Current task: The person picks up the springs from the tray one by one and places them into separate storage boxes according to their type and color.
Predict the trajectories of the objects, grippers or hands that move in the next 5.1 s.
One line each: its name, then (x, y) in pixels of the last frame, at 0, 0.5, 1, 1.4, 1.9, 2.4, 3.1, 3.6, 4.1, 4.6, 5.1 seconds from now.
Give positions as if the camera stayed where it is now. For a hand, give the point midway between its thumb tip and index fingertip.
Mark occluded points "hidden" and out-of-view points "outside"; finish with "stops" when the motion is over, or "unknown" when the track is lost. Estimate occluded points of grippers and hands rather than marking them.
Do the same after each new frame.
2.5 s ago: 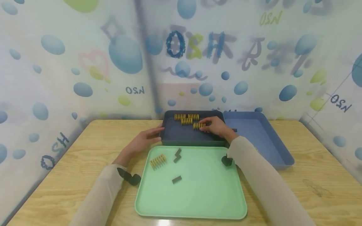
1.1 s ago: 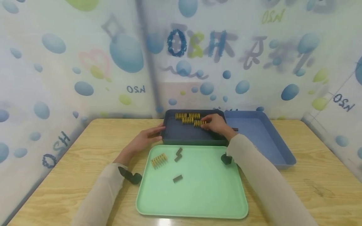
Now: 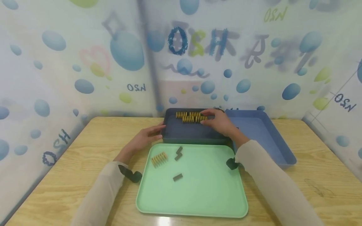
small brown spring: (178, 177) (178, 177) (178, 177) (178, 177) (177, 177) (178, 177) (177, 177) (177, 177) (178, 176) (194, 158) (221, 143)
right hand: (198, 117) (182, 141) (172, 166) (172, 178) (174, 177) (174, 178) (175, 178) (175, 178) (176, 176) (192, 160) (216, 145)

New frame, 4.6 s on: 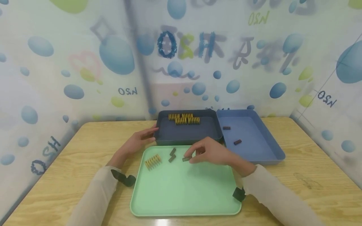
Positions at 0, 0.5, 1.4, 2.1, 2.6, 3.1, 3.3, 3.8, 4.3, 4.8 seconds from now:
small brown spring: (187, 159) (213, 143) (234, 130) (234, 133) (234, 135) (234, 135) (234, 134) (226, 120) stops
right hand: (185, 160) (208, 144) (229, 132) (230, 135) (230, 136) (230, 135) (231, 133) (227, 129) (212, 128) (197, 130)

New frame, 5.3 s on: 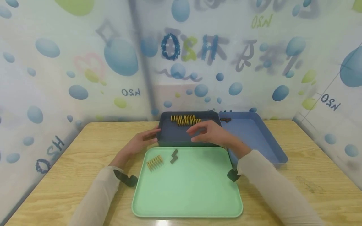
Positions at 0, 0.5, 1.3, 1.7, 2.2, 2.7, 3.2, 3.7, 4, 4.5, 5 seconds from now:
small brown spring: (174, 159) (174, 159) (174, 159) (174, 160) (176, 161) (177, 162) (177, 163) (177, 159) (181, 152) (193, 140) (211, 135)
right hand: (187, 137) (176, 148) (170, 159) (169, 161) (171, 164) (173, 164) (174, 164) (175, 161) (178, 153) (190, 141) (207, 136)

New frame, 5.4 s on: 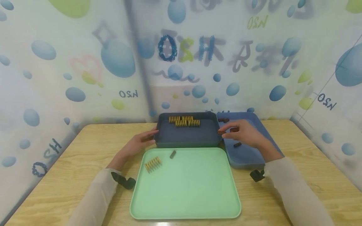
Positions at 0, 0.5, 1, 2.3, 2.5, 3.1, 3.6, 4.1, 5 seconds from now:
small brown spring: (222, 132) (232, 132) (234, 135) (233, 140) stops
right hand: (218, 134) (228, 134) (230, 136) (229, 140) (230, 139) (227, 134) (206, 134) (184, 140) (168, 153)

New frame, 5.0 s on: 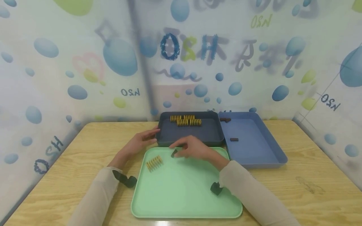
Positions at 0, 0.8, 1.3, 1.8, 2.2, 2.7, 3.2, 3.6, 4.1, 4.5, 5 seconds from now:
small brown spring: (174, 153) (178, 157) (182, 159) (182, 160) (183, 160) (181, 158) (190, 148) (207, 142) (225, 137) (236, 136) (242, 142)
right hand: (169, 152) (173, 158) (177, 161) (178, 162) (179, 162) (177, 160) (186, 149) (201, 143) (219, 139) (231, 138) (237, 143)

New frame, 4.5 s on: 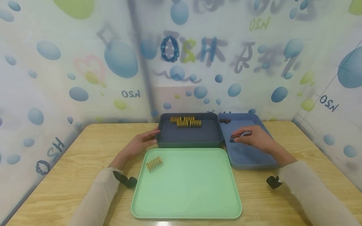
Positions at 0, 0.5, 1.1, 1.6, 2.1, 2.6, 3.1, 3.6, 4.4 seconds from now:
small brown spring: (235, 136) (240, 142) (240, 145) (240, 145) (239, 145) (241, 153) (241, 153) (241, 153) hidden
right hand: (231, 139) (236, 144) (236, 146) (236, 146) (236, 146) (235, 141) (225, 137) (207, 134) (176, 144)

